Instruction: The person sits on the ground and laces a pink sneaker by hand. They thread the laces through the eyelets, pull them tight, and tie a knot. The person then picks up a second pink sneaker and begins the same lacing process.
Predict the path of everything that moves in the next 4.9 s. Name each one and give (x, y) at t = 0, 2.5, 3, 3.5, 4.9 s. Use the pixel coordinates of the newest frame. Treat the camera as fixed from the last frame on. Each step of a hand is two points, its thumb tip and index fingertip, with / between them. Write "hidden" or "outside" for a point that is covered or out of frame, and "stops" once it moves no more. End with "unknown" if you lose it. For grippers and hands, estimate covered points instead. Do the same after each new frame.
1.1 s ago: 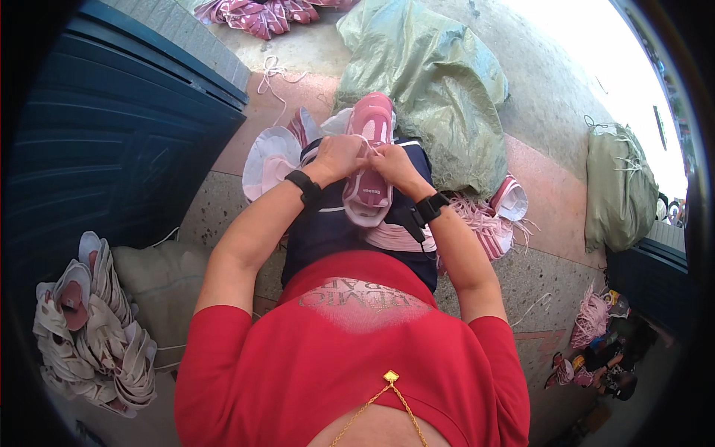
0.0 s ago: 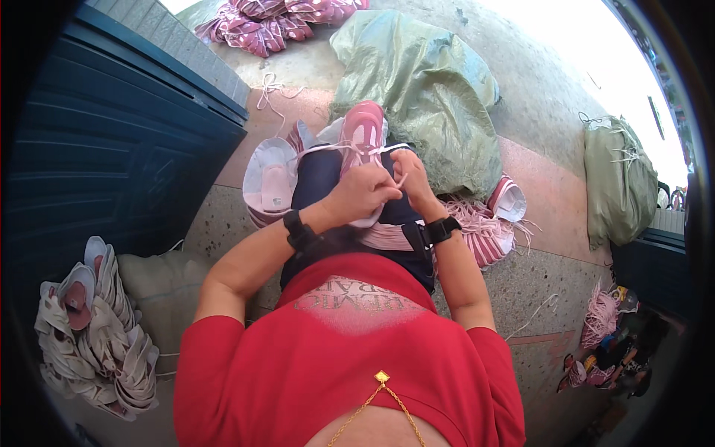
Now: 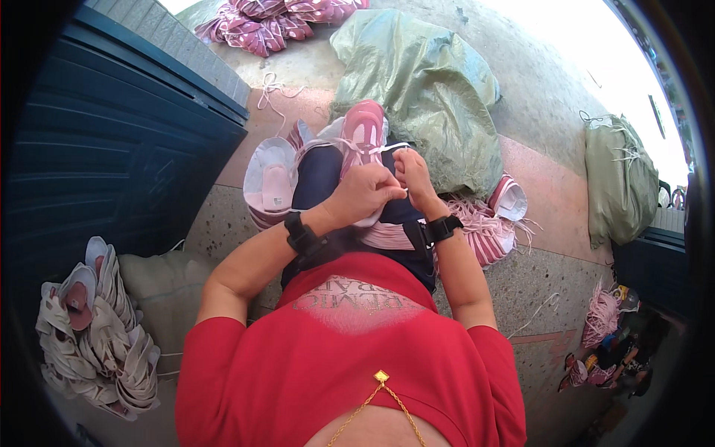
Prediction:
pink sneaker upper: (362, 154) (365, 165) (363, 169) (363, 166) (361, 163)
light pink shoelace: (377, 151) hidden (439, 94) (445, 104) (362, 148)
left hand: (395, 188)/(390, 192) (380, 146)/(386, 138) (389, 150)/(386, 148) (384, 131)/(392, 124) (343, 151)/(345, 156)

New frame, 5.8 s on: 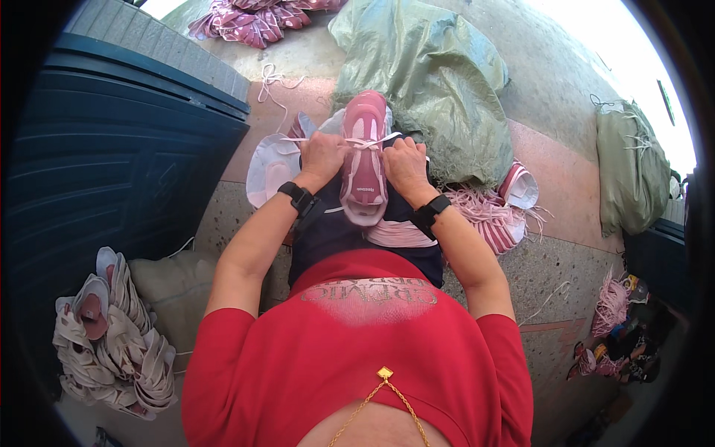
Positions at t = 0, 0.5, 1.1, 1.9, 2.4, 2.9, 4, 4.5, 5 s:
light pink shoelace: (364, 143) (364, 146) (375, 138) hidden hidden (467, 167) (340, 148) (429, 151) (384, 163)
left hand: (348, 149)/(343, 149) (350, 165)/(347, 158) (365, 140)/(359, 137) (372, 133)/(376, 128) (383, 146)/(387, 139) (367, 146)/(368, 141) (319, 157)/(314, 153) (350, 142)/(347, 141) (210, 81)/(212, 97)

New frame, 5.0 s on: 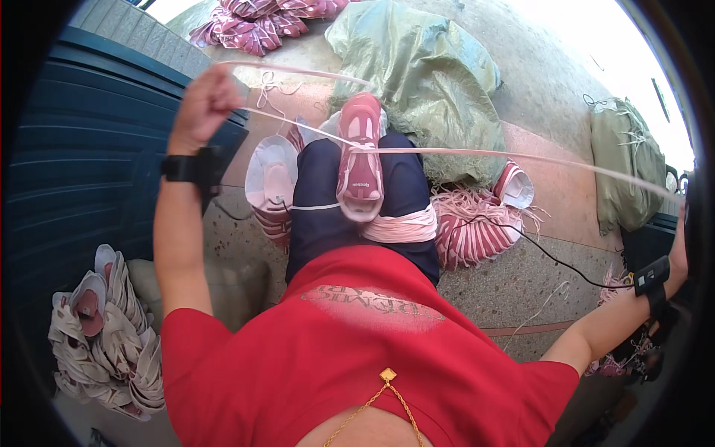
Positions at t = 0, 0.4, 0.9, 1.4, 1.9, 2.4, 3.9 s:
light pink shoelace: (374, 150) (360, 153) (361, 152) (358, 151) (359, 151) (360, 151) (442, 154)
left hand: (213, 78)/(215, 93) (135, 131)/(149, 128) (342, 158)/(344, 164) (336, 156)/(335, 158) (338, 154)/(335, 154) (349, 168)/(342, 159) (352, 127)/(352, 124)
right hand: (683, 233)/(684, 226) (534, 163)/(530, 158) (389, 160)/(390, 161) (385, 157)/(386, 159) (383, 159)/(383, 159) (375, 167)/(382, 163) unknown

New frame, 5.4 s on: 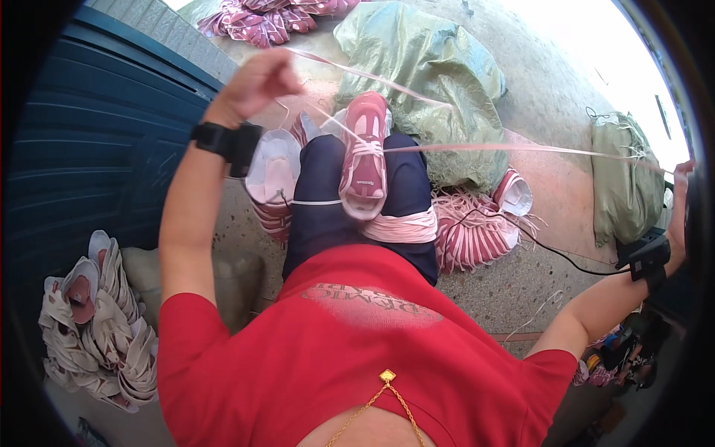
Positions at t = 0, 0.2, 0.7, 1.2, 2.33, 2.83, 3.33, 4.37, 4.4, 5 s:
light pink shoelace: (378, 149) (367, 150) (366, 152) (364, 150) (373, 151) (375, 146) (445, 155) (355, 146) (359, 146) (366, 147)
left hand: (277, 63)/(276, 76) (140, 96)/(139, 101) (335, 136)/(336, 144) (341, 159)/(342, 163) (363, 158)/(358, 154) (377, 138)/(374, 128) (366, 154)/(365, 145) (340, 84)/(345, 84) (339, 84)/(343, 83) (361, 159)/(360, 157)
right hand: (689, 195)/(685, 196) (618, 178)/(613, 184) (390, 165)/(392, 172) (386, 165)/(384, 164) (385, 165)/(386, 161) (380, 155)/(380, 150) (679, 155)/(677, 139) (365, 164)/(367, 167) (366, 164)/(369, 166) (373, 160)/(370, 151)

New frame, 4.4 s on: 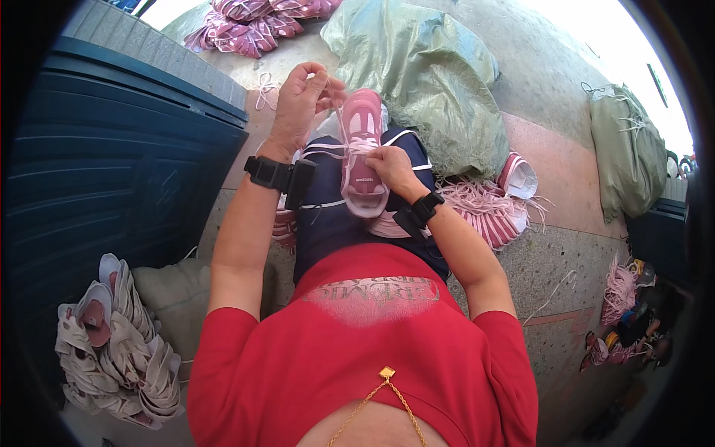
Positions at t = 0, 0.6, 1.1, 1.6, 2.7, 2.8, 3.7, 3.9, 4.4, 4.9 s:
left hand: (328, 84)/(333, 83) (360, 157)/(358, 155) (357, 144)/(359, 145) (360, 159)/(358, 157) (349, 138)/(352, 143) (287, 124)/(293, 124) (346, 164)/(346, 161) (342, 165)/(341, 167) (345, 163)/(344, 165) (348, 176)/(342, 165)
right hand: (366, 161)/(369, 163) (372, 157)/(369, 148) (369, 159)/(369, 150) (367, 147)/(367, 146) (385, 166)/(388, 165) (469, 139)/(459, 138) (392, 171)/(394, 174) (394, 165)/(394, 165) (385, 163)/(385, 162) (386, 169)/(392, 166)

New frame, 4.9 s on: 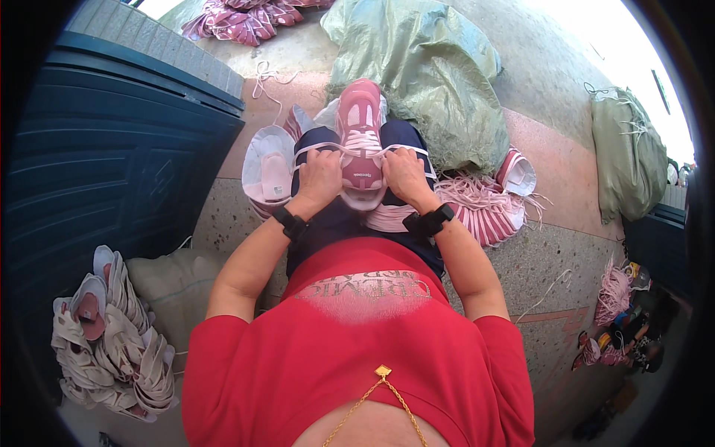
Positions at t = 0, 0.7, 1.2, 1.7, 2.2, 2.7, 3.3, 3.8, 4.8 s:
light pink shoelace: (362, 143) (380, 145) (438, 149) (361, 142) stops
left hand: (344, 168)/(337, 157) (392, 137)/(389, 114) (387, 129)/(386, 124) (341, 144)/(345, 129) (342, 135)/(344, 133) (290, 66)/(299, 72) (334, 153)/(338, 159) (335, 160)/(331, 163) (358, 158)/(351, 153)

